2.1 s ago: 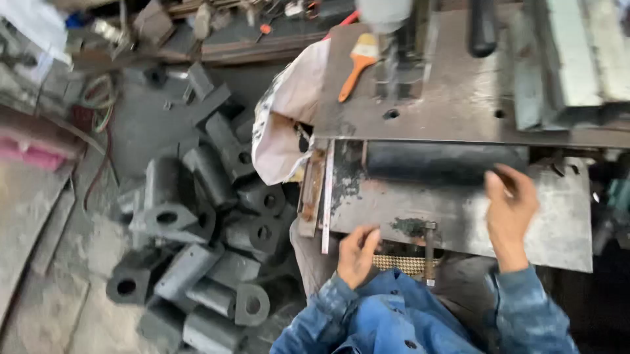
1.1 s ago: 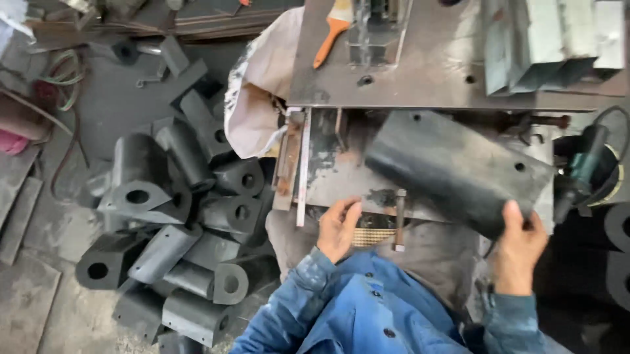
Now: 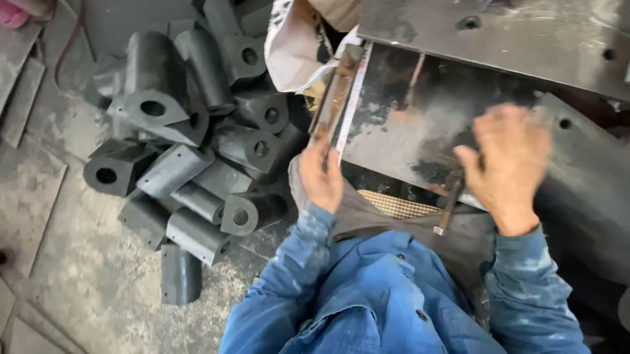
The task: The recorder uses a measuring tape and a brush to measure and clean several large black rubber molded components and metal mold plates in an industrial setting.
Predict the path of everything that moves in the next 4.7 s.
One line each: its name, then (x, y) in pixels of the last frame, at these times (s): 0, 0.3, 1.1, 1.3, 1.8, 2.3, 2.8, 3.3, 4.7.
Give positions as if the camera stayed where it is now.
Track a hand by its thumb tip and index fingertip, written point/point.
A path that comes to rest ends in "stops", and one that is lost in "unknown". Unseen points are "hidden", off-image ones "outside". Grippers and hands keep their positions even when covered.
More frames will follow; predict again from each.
black rubber D-shaped block: (583, 167) (583, 167) (583, 167) (583, 167) (583, 167) (583, 167) (583, 167) (583, 167) (580, 204)
rusty metal jig plate with two pins: (337, 96) (339, 91) (292, 105) (290, 124) (475, 100) outside outside outside outside
left hand: (338, 153)/(329, 143) (326, 116)/(317, 105) (270, 116)/(276, 114) (271, 131)/(275, 129) (426, 130)/(421, 105) outside outside outside (628, 189)/outside
right hand: (463, 153)/(492, 125) (527, 170)/(554, 148) (616, 208)/(624, 203) (598, 209)/(614, 192) outside outside outside outside outside

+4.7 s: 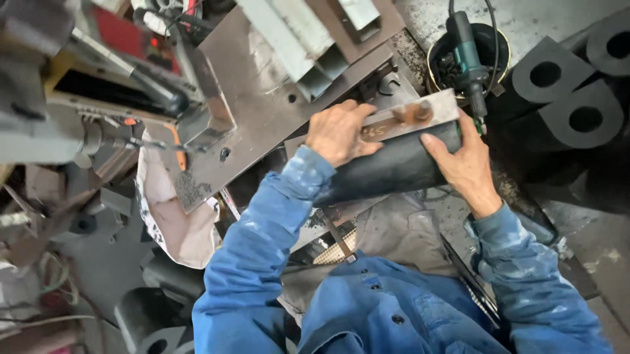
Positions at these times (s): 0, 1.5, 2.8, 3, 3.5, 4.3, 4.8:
black rubber D-shaped block: (389, 165) (375, 180) (240, 282) stops
rusty metal jig plate with two pins: (379, 124) (389, 151) hidden (242, 267) (222, 263) (242, 236) (257, 226)
left hand: (378, 149)/(372, 112) (380, 165)/(360, 152) (357, 329)/(326, 269) (328, 341)/(295, 284) (253, 317)/(238, 304) (265, 282)/(260, 278) (272, 272)/(269, 268)
right hand: (424, 140)/(452, 108) (471, 178)/(483, 142) unknown

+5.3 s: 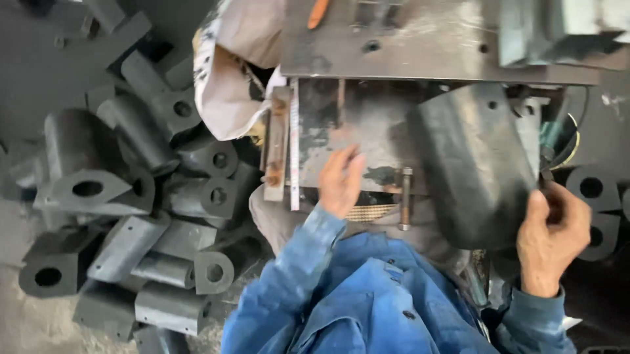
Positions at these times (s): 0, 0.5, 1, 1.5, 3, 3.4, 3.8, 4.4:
black rubber D-shaped block: (474, 165) (516, 170) (527, 186) (525, 192) (233, 263) (159, 256) (134, 252) (134, 252)
left hand: (359, 160)/(354, 147) (465, 108)/(442, 96) (488, 122)/(456, 109) (491, 115)/(463, 112) (143, 295)/(154, 277) (102, 303)/(89, 317) (162, 257)/(151, 262) (202, 274)/(179, 278)
right hand: (526, 197)/(535, 189) (571, 197)/(564, 194) (602, 221)/(574, 209) (547, 221)/(559, 219) (239, 239)/(239, 199) (99, 293)/(91, 261) (225, 240)/(226, 223) (259, 226)/(259, 210)

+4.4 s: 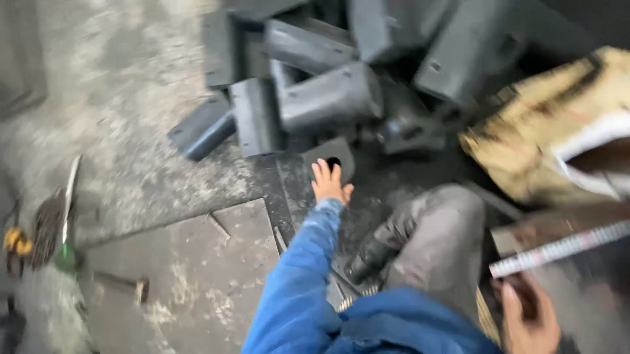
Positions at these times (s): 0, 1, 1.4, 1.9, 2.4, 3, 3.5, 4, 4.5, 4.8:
left hand: (354, 186)/(337, 163) (578, 267)/(591, 249) outside outside outside outside outside outside outside outside
right hand: (508, 292)/(521, 279) outside outside outside outside outside outside outside outside outside

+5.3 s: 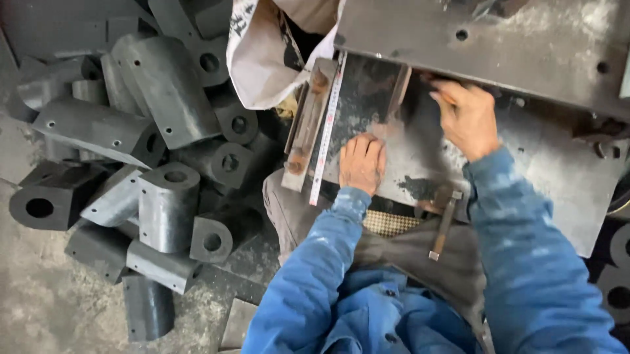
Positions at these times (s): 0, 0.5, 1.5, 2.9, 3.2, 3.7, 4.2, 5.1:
white measuring tape strip: (328, 128) (328, 128) (328, 128) (328, 128) (328, 128) (328, 128) (328, 128) (299, 153)
orange-handled paintbrush: (436, 88) (436, 89) (425, 161) (422, 194) (410, 171) (401, 154) (382, 164) (357, 127)
left hand: (385, 154)/(383, 145) (384, 153)/(382, 145) (384, 159)/(383, 148) (383, 153)/(381, 142) (376, 147)/(373, 136) (376, 149)/(374, 135) (337, 203)/(325, 191) (259, 245)/(265, 248)
right hand: (437, 102)/(436, 91) (430, 102)/(430, 92) (461, 167)/(462, 162) (422, 182)/(424, 173) (414, 168)/(413, 160) (410, 177)/(409, 169) (389, 175)/(396, 177) (360, 126)/(363, 124)

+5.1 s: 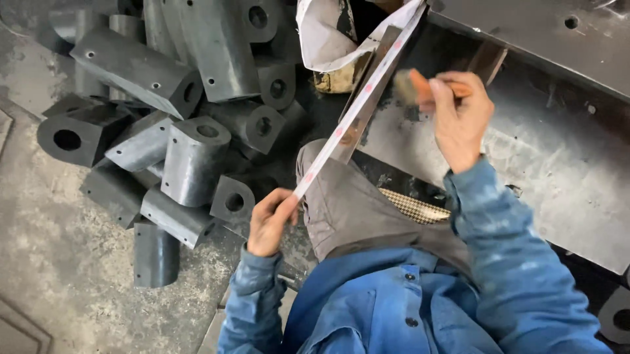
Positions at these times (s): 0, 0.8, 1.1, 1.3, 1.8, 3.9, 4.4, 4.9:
white measuring tape strip: (356, 106) (328, 95) (325, 98) (328, 98) (337, 106) (365, 164) (463, 184) (527, 152)
orange-handled paintbrush: (423, 88) (411, 101) (417, 53) (426, 38) (415, 31) hidden (446, 166) (449, 156)
left hand: (293, 198)/(299, 202) (269, 208)/(273, 214) (273, 207)/(276, 214) (272, 208)/(276, 214) (279, 209)/(282, 216) (342, 224)/(348, 218) (400, 208)/(404, 196) (396, 61)/(380, 28)
right hand: (428, 87)/(431, 86) (421, 79)/(428, 82) (421, 52)/(424, 49) (428, 29)/(431, 30) (411, 42)/(406, 29) unknown

